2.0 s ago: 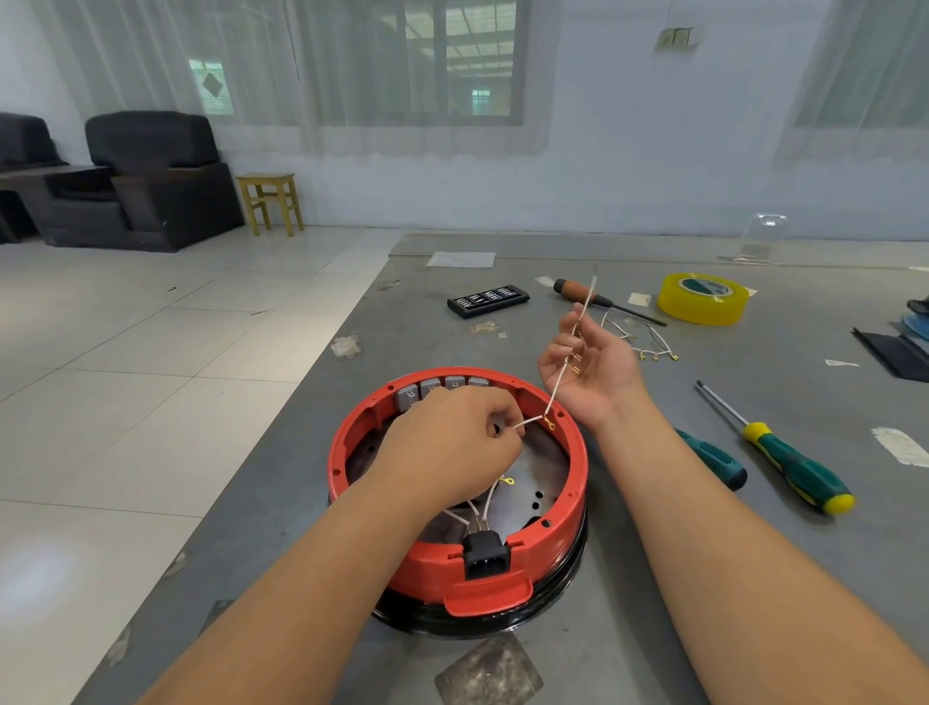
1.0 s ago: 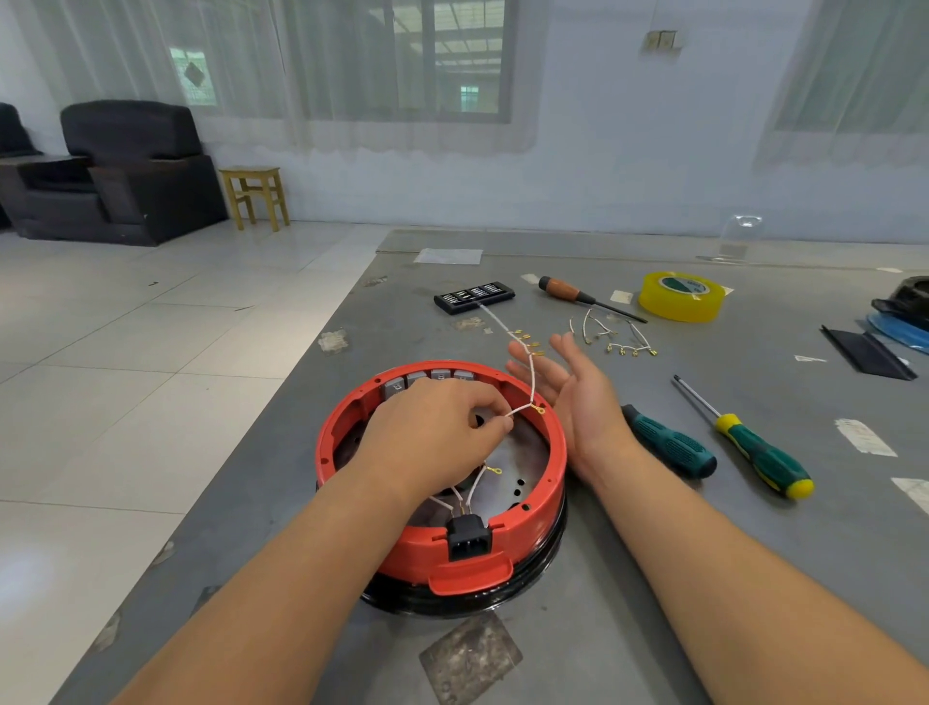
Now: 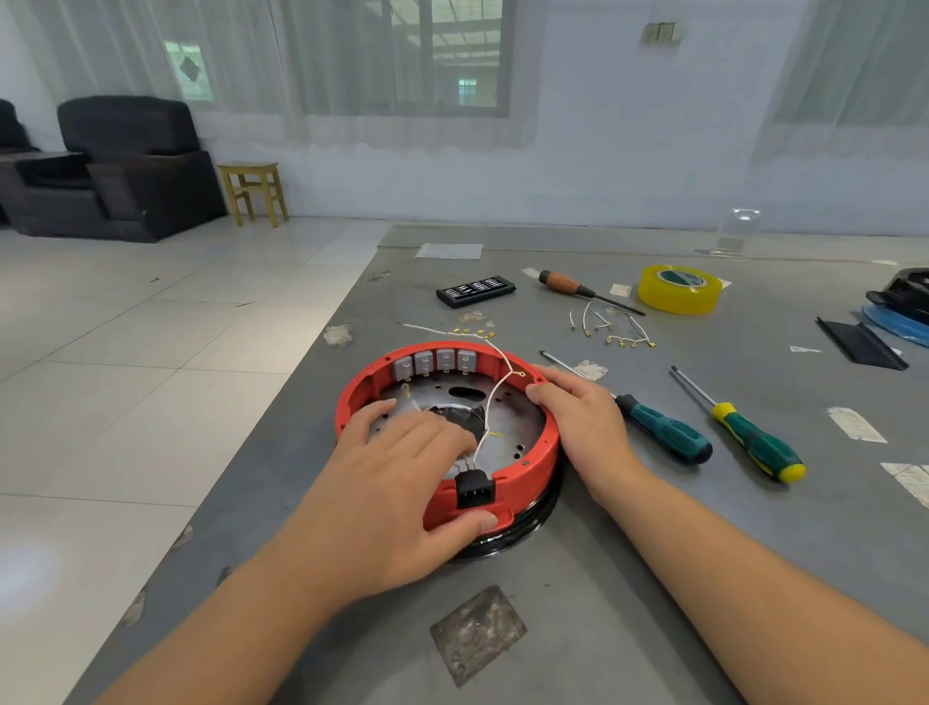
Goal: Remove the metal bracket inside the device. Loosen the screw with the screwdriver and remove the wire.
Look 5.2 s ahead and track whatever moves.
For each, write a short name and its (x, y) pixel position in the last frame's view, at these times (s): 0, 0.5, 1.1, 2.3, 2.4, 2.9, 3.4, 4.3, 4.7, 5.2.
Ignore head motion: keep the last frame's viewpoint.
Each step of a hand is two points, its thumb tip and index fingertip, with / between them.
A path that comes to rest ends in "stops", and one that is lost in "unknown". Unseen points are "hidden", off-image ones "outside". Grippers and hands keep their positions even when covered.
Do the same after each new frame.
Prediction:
round red and black appliance housing: (449, 439) (448, 429) (427, 360) (403, 320) (394, 320) (402, 319) (394, 320) (391, 321) (398, 316) (400, 315)
green screwdriver with black collar: (629, 407) (629, 407) (629, 407) (629, 407) (629, 407) (626, 403) (599, 377) (548, 422) stops
long white wire with brass terminals: (507, 360) (505, 358) (494, 295) (486, 278) (479, 275) (484, 272) (470, 273) (496, 310) (501, 306) (508, 308)
left hand: (492, 515)/(468, 460) (484, 501)/(442, 485) (444, 446)/(404, 431) (383, 381)/(370, 383) (382, 381)/(365, 382) (389, 376)/(381, 385) (379, 379)/(383, 381) (371, 389)/(371, 396) (373, 402)/(381, 403) (373, 412)/(368, 408)
right hand: (529, 390)/(513, 368) (531, 377)/(515, 361) (490, 399)/(492, 376) (498, 412)/(520, 351) (552, 409)/(550, 374) (614, 398)/(628, 403) (601, 381)/(595, 360) (554, 426)/(534, 405) stops

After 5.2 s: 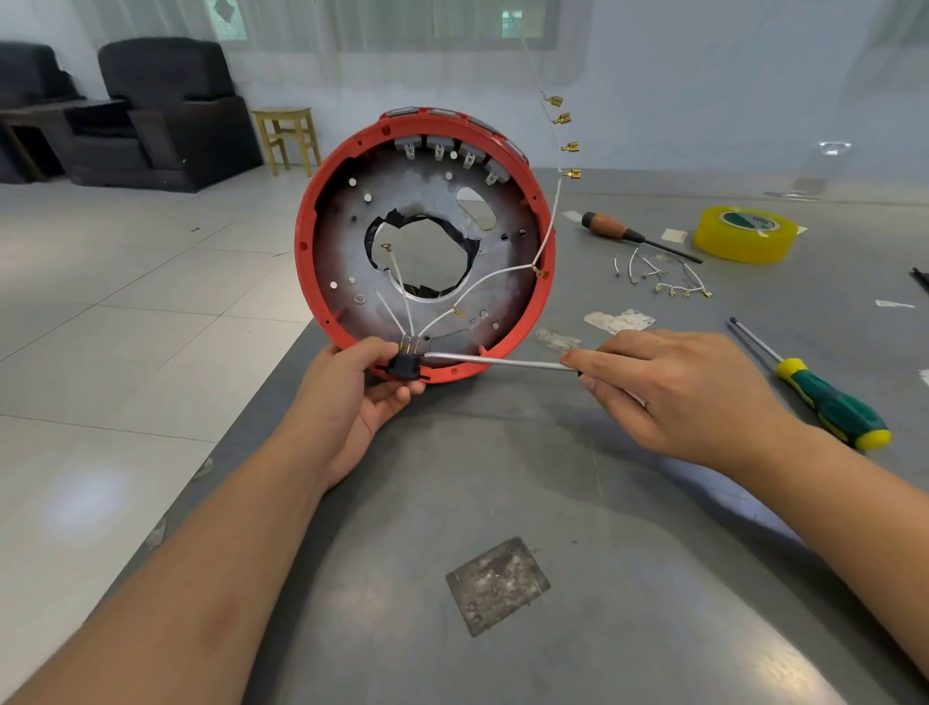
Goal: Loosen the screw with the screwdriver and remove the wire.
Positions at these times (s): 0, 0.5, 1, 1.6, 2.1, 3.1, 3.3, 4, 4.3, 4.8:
round red and black appliance housing: (425, 249) (416, 248) (414, 248) (402, 246) (401, 244) (410, 242) (406, 243) (395, 243) stops
green screwdriver with black collar: (589, 371) (583, 372) (573, 376) (569, 385) (571, 378) (570, 399) (572, 398) (568, 391) stops
long white wire with brass terminals: (546, 241) (531, 237) (526, 235) (508, 219) (505, 216) (531, 245) (532, 246) (500, 215) (500, 218) (515, 231)
left hand: (394, 352)/(389, 349) (392, 354)/(390, 353) (388, 355)/(387, 348) (389, 353)/(380, 347) (389, 349)/(379, 342) (393, 346)/(368, 336) (393, 346)/(368, 337) (388, 347)/(372, 341) (386, 347)/(364, 338) (387, 345)/(354, 342)
right hand: (595, 370)/(571, 356) (588, 373)/(565, 359) (578, 380)/(558, 363) (573, 395)/(554, 370) (575, 384)/(556, 360) (570, 399)/(541, 388) (569, 402)/(538, 381) (568, 402)/(547, 372) (574, 390)/(549, 371) (571, 390)/(547, 370)

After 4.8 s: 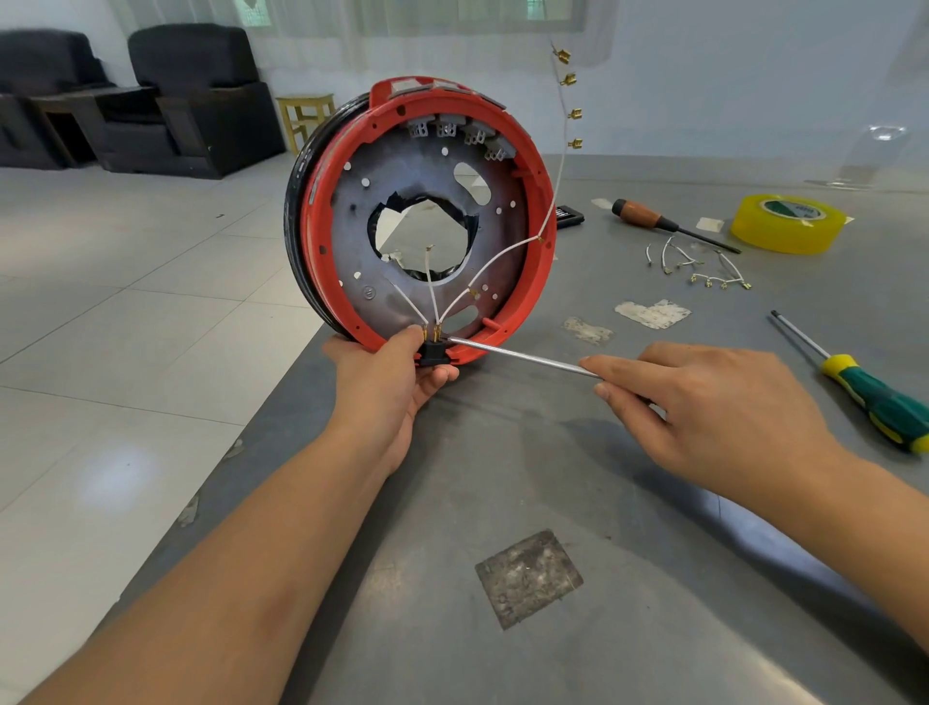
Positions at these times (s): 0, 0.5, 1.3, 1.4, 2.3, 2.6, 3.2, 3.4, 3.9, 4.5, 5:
round red and black appliance housing: (421, 225) (420, 226) (426, 225) (420, 224) (405, 223) (402, 223) (409, 223) (419, 224) (440, 228) (448, 230) (419, 219)
green screwdriver with black collar: (611, 378) (606, 382) (596, 419) (594, 416) (589, 413) (589, 415) (608, 393) (616, 381) (614, 381) (613, 380) (592, 389)
long white wire with brass terminals: (550, 215) (551, 217) (557, 232) (553, 227) (526, 203) (523, 201) (528, 201) (539, 207) (562, 217) (566, 220) (529, 188)
left hand: (415, 332)/(382, 327) (415, 329)/(379, 326) (417, 328)/(376, 328) (415, 329)/(375, 328) (414, 332)/(386, 331) (413, 332)/(387, 333) (411, 332)/(408, 326) (411, 331)/(411, 330) (416, 338)/(422, 337) stops
right hand: (608, 382)/(581, 361) (604, 384)/(577, 365) (572, 397)/(551, 403) (568, 399)/(554, 411) (574, 424)/(558, 390) (575, 423)/(557, 385) (596, 392)/(567, 393) (612, 383)/(572, 365) (608, 382)/(571, 366) (607, 386)/(579, 365) (584, 398)/(558, 368)

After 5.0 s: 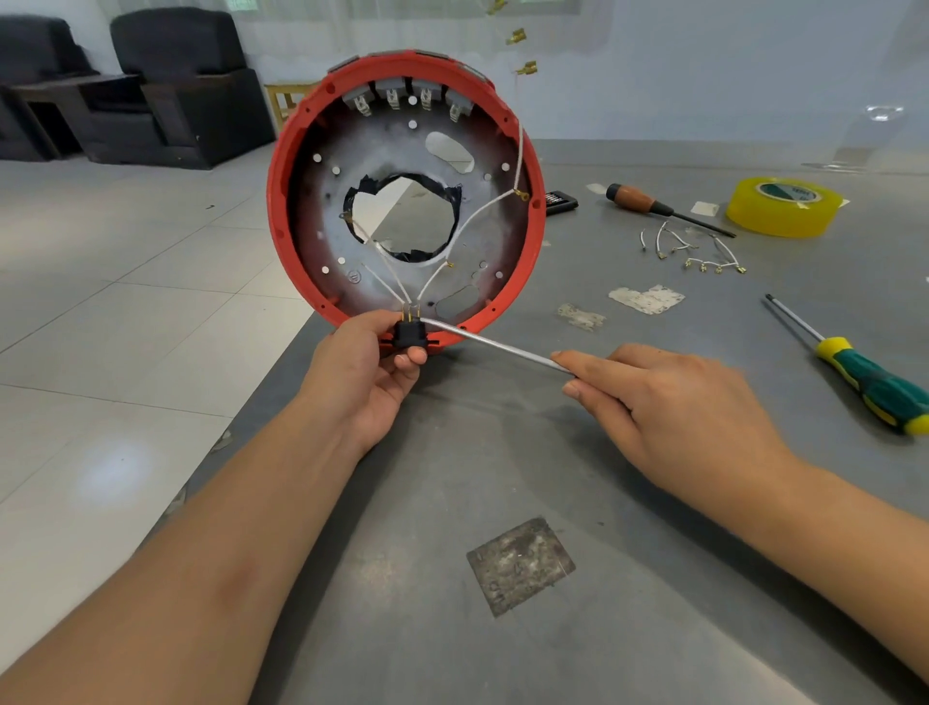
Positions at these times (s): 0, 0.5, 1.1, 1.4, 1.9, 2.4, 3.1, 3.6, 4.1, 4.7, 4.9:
round red and black appliance housing: (406, 204) (413, 206) (425, 211) (419, 209) (425, 212) (427, 218) (423, 222) (424, 225) (448, 278) (458, 322) (459, 316)
green screwdriver with black collar: (584, 374) (597, 369) (596, 369) (587, 380) (590, 381) (650, 342) (738, 337) (741, 351) stops
long white wire with brass terminals: (520, 170) (488, 154) (521, 170) (511, 164) (558, 236) (573, 402) (573, 402) (569, 406) (647, 329) (785, 210) (718, 183)
left hand: (402, 326)/(409, 323) (401, 324)/(407, 320) (407, 324)/(412, 323) (404, 324)/(409, 324) (409, 320)/(411, 320) (409, 307)/(406, 314) (406, 308)/(403, 317) (409, 306)/(411, 322) (381, 274)/(388, 295) (378, 289)/(365, 346) (418, 264)/(391, 235)
right hand: (576, 384)/(550, 354) (594, 365)/(571, 350) (595, 371)/(574, 351) (584, 386)/(566, 359) (587, 381)/(563, 359) (657, 346)/(628, 325) (751, 358)/(756, 359) (561, 422)/(550, 395) (658, 333)/(649, 333) (809, 174)/(800, 182) (737, 156)/(738, 153)

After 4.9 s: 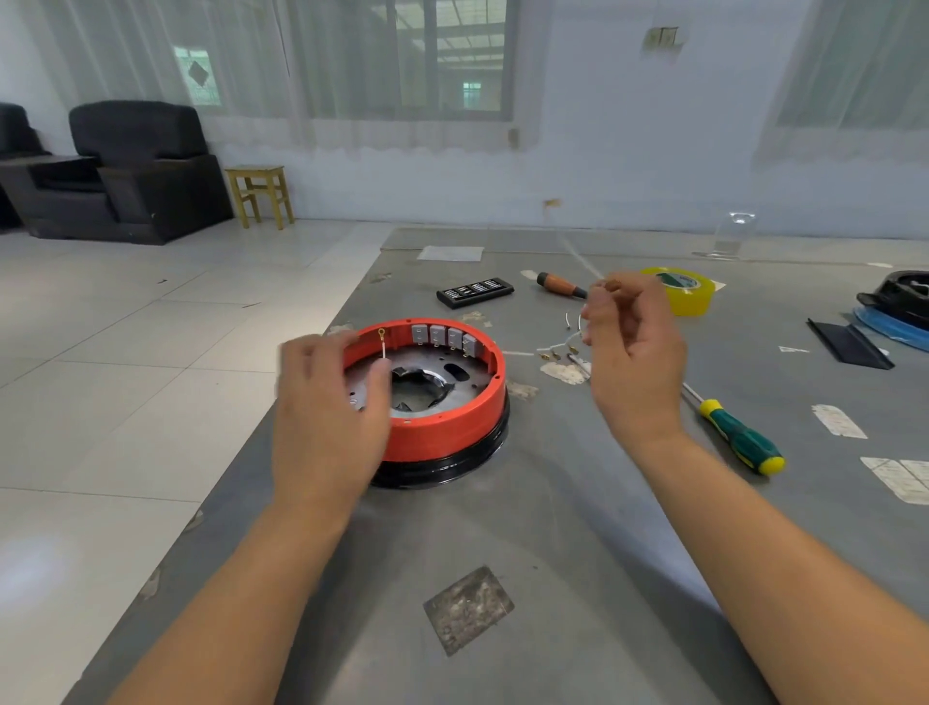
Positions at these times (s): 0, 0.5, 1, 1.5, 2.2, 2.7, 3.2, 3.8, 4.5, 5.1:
long white wire with brass terminals: (595, 298) (457, 386) (425, 389) (426, 389) (401, 408) (416, 411) (428, 410) (444, 413) (440, 396) (568, 316)
left hand: (378, 359)/(355, 335) (459, 379)/(480, 378) (401, 373)/(428, 380) (445, 373)/(384, 343) (463, 405)/(439, 389) (480, 432)/(442, 404) (482, 426)/(458, 408) (451, 425)/(468, 427) (459, 401)/(464, 402) (535, 375)/(512, 359)
right hand: (600, 286)/(598, 286) (478, 395)/(469, 368) (539, 376)/(521, 388) (534, 375)/(529, 376) (492, 402)/(487, 383) (500, 429)/(487, 403) (507, 439)/(502, 421) (516, 428)/(514, 420) (507, 408)/(501, 408) (616, 340)/(614, 330)

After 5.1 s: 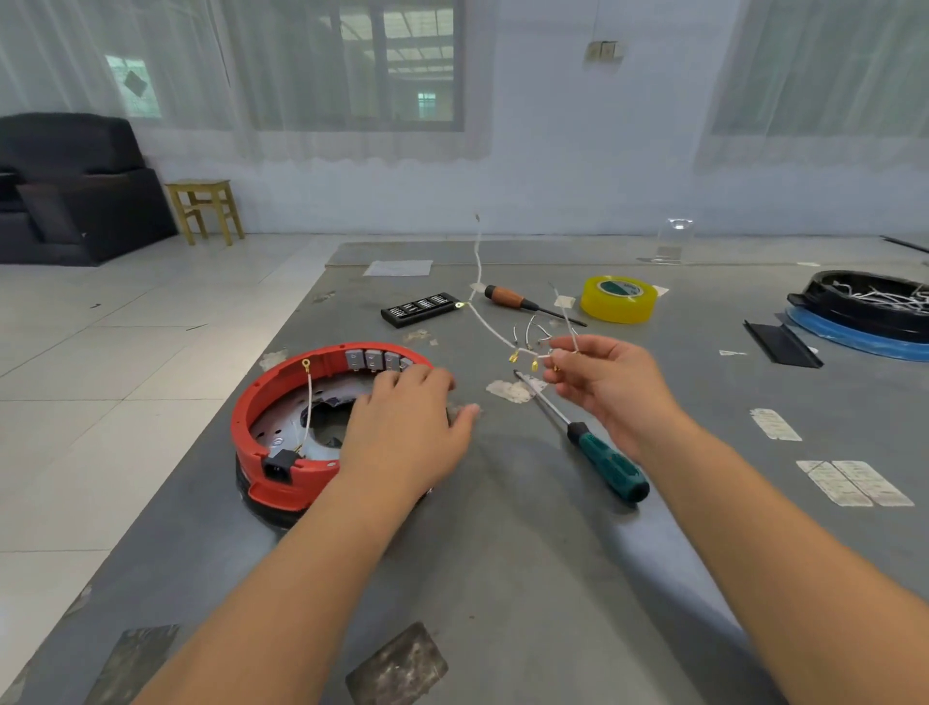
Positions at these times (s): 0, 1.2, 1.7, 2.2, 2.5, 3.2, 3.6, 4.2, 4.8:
round red and black appliance housing: (337, 433) (337, 433) (337, 433) (351, 432) (349, 432) (372, 381) (369, 372) (386, 362) (375, 362)
long white wire with brass terminals: (502, 337) (559, 336) (534, 330) (542, 352) stops
left hand: (471, 401)/(449, 384) (446, 448)/(429, 415) (456, 430)/(437, 399) (304, 366)/(304, 342) (244, 417)/(256, 428) (301, 433)/(272, 382) (313, 449)/(237, 396) (353, 459)/(315, 417) (344, 454)/(303, 415)
right hand: (554, 360)/(551, 349) (526, 365)/(533, 347) (533, 347)/(527, 343) (414, 395)/(422, 374) (420, 397)/(429, 399) (452, 370)/(468, 336) (445, 379)/(505, 336) (365, 403)/(391, 434) (375, 393)/(393, 418)

